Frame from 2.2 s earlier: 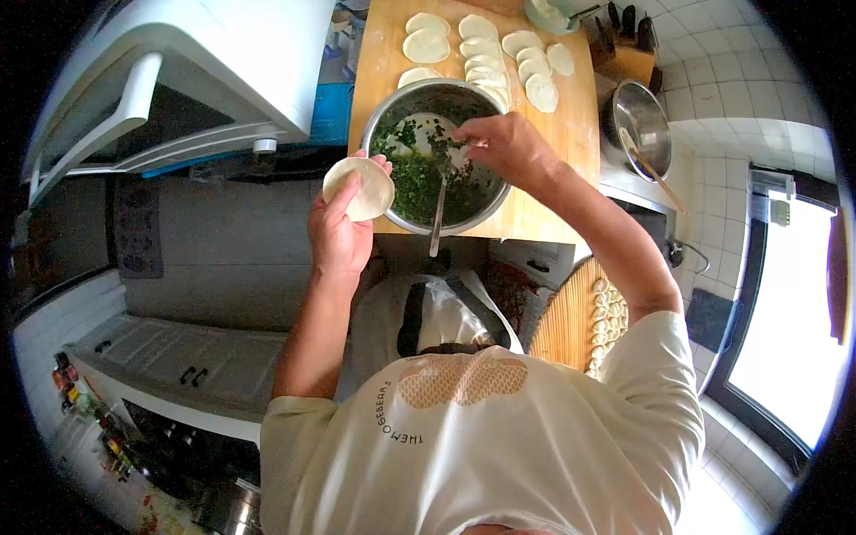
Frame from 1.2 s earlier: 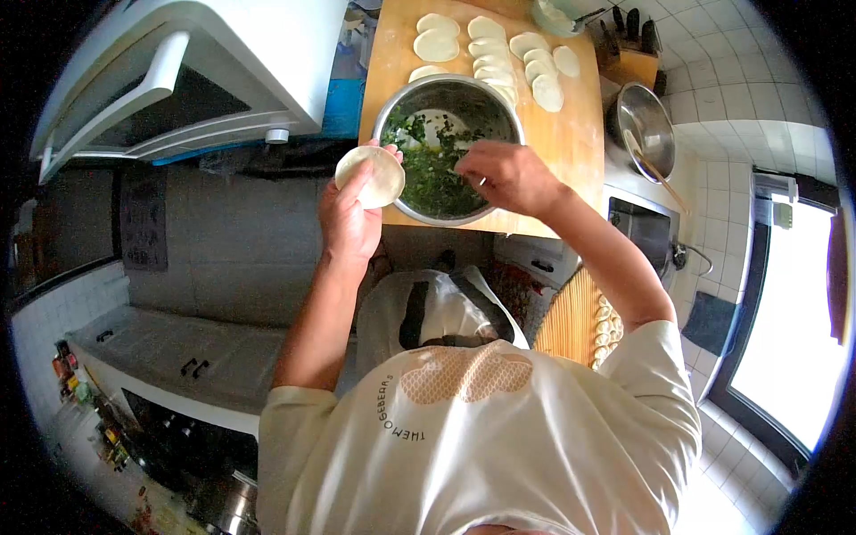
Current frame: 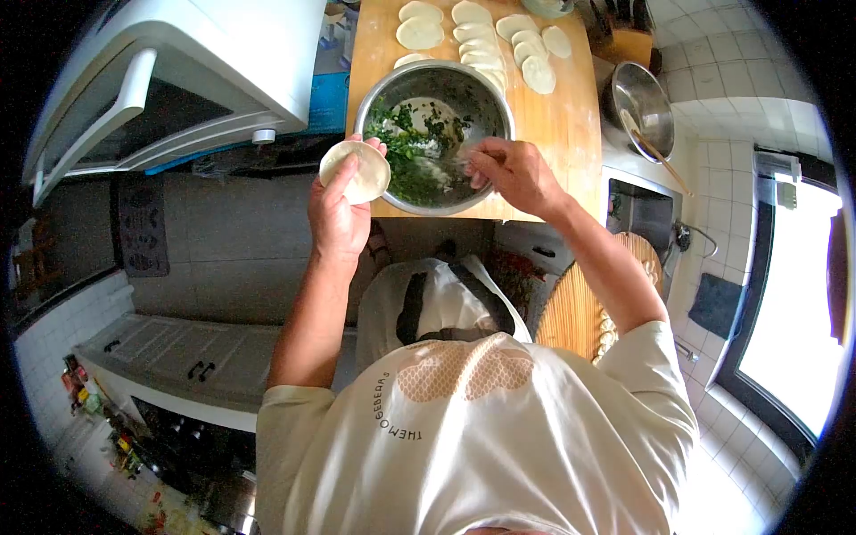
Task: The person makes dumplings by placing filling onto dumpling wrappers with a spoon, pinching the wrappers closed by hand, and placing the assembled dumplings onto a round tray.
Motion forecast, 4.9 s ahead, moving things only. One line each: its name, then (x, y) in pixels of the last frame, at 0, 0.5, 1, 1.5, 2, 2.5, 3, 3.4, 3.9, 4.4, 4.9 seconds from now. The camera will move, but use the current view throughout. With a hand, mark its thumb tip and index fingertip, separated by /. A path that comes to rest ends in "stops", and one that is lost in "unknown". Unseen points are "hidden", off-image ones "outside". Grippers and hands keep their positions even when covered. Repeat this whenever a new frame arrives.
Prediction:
metal spoon: (452, 163) (471, 163) (457, 152) (441, 145) (432, 153) (423, 161) (447, 182) (465, 198) (452, 144) (428, 175) (444, 182)
left hand: (351, 156)/(358, 138) (353, 155)/(358, 138) (352, 158)/(356, 140) (344, 160)/(348, 139) (331, 157)/(340, 138) (327, 156)/(341, 139) (319, 156)/(339, 139) (322, 158)/(341, 139) (321, 160)/(339, 140) (321, 163)/(339, 143) (318, 173)/(339, 150)
right hand: (475, 159)/(469, 160) (491, 152)/(487, 152) (483, 166)/(465, 154) (460, 157)/(446, 148) (439, 158)/(417, 143) (451, 171)/(436, 163) (451, 187)/(433, 174) (503, 207)/(486, 201) (468, 145)/(457, 135) (472, 236)/(451, 191) (550, 0)/outside

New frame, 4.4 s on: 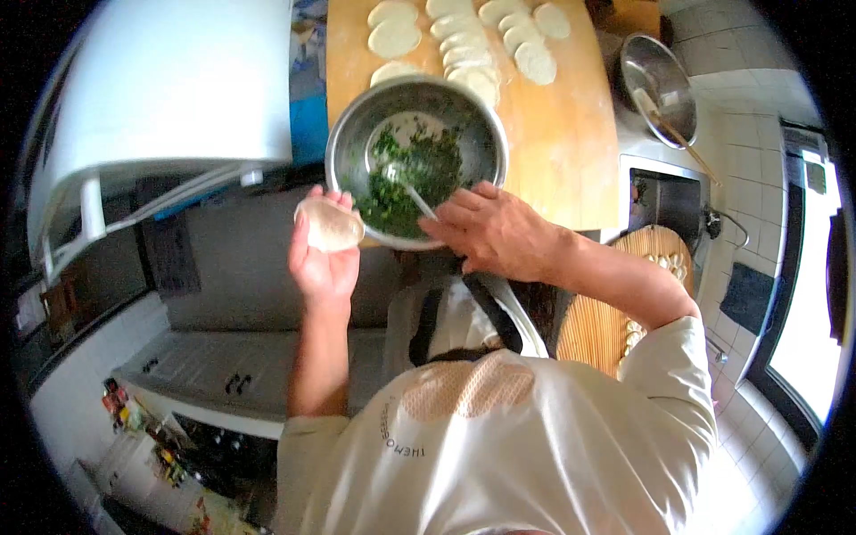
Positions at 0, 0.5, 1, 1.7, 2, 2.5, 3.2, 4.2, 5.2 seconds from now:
metal spoon: (419, 202) (437, 207) (437, 207) (437, 207) (437, 207) (437, 207) (437, 207) (433, 199) (460, 184)
left hand: (298, 216)/(315, 189) (296, 228)/(315, 198) (298, 232)/(319, 204) (303, 226)/(324, 196) (307, 225)/(326, 193) stops
right hand: (467, 269)/(438, 225) outside outside (524, 28)/(514, 19) (468, 175)/(446, 160) (452, 195)/(447, 187) (523, 158)/(511, 129) (478, 248)/(458, 238) (494, 209)/(472, 194)

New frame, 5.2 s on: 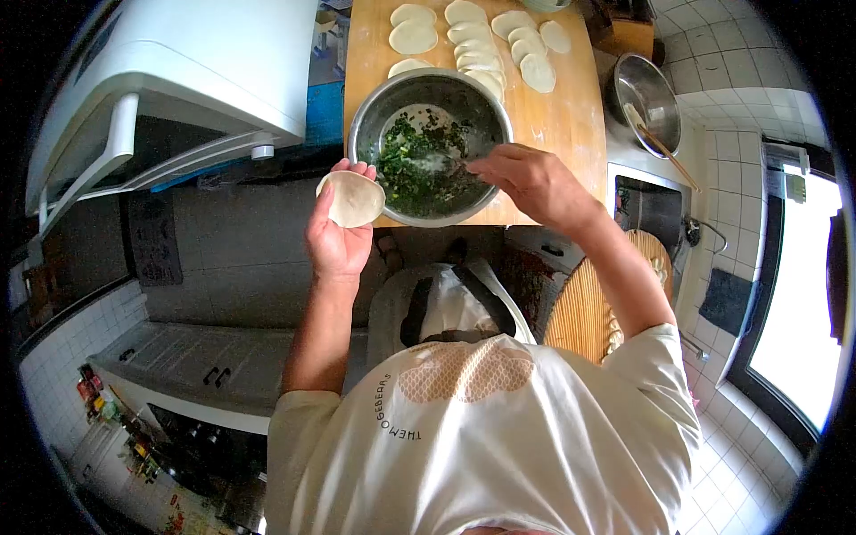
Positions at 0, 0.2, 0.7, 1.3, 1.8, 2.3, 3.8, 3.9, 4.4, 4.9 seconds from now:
round dumpling wrapper: (352, 198) (351, 197) (353, 196) (352, 195) (352, 196) (353, 195) (350, 198) (352, 198) (406, 163) (413, 154)
metal spoon: (463, 166) (445, 167) (480, 161) (475, 162) (459, 191) (470, 166) (470, 183) (473, 172) (465, 157) (465, 166)
left hand: (325, 185)/(344, 160) (324, 184)/(344, 159) (327, 183)/(347, 158) (327, 183)/(347, 158) (325, 182)/(346, 159) (325, 182)/(345, 157) (318, 179)/(344, 160) (315, 179)/(346, 158) (356, 138)/(403, 121) (366, 128)/(418, 116)
right hand: (496, 185)/(477, 169) (474, 186)/(458, 175) (498, 161)/(495, 157) (500, 171)/(489, 159) (481, 204)/(470, 195) (490, 169)/(480, 158) (517, 171)/(498, 178) (525, 165)/(504, 171) (538, 186)/(509, 176) (531, 207)/(506, 196)

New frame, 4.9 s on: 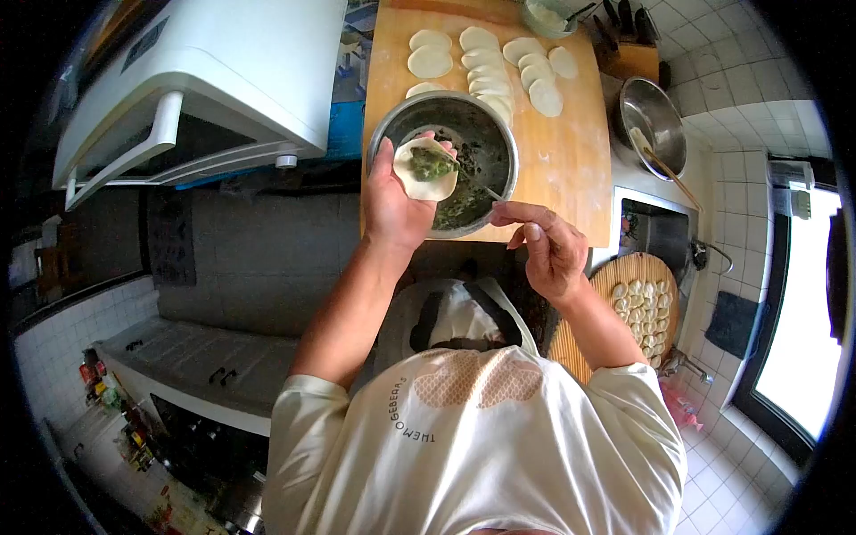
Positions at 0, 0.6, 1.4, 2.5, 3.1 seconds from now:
round dumpling wrapper: (425, 169) (423, 163) (422, 164) (436, 183) (442, 187)
metal spoon: (471, 181) (468, 181) (486, 175) (478, 215) (478, 215)
left hand: (384, 143)/(431, 135) (380, 140)/(428, 131) (380, 140)/(426, 133) (412, 155)/(446, 150) (416, 155)/(452, 156)
right hand: (527, 217)/(505, 207) (525, 221)/(504, 208) (543, 219)/(524, 205) (466, 196)/(466, 168) (477, 189)/(475, 176)

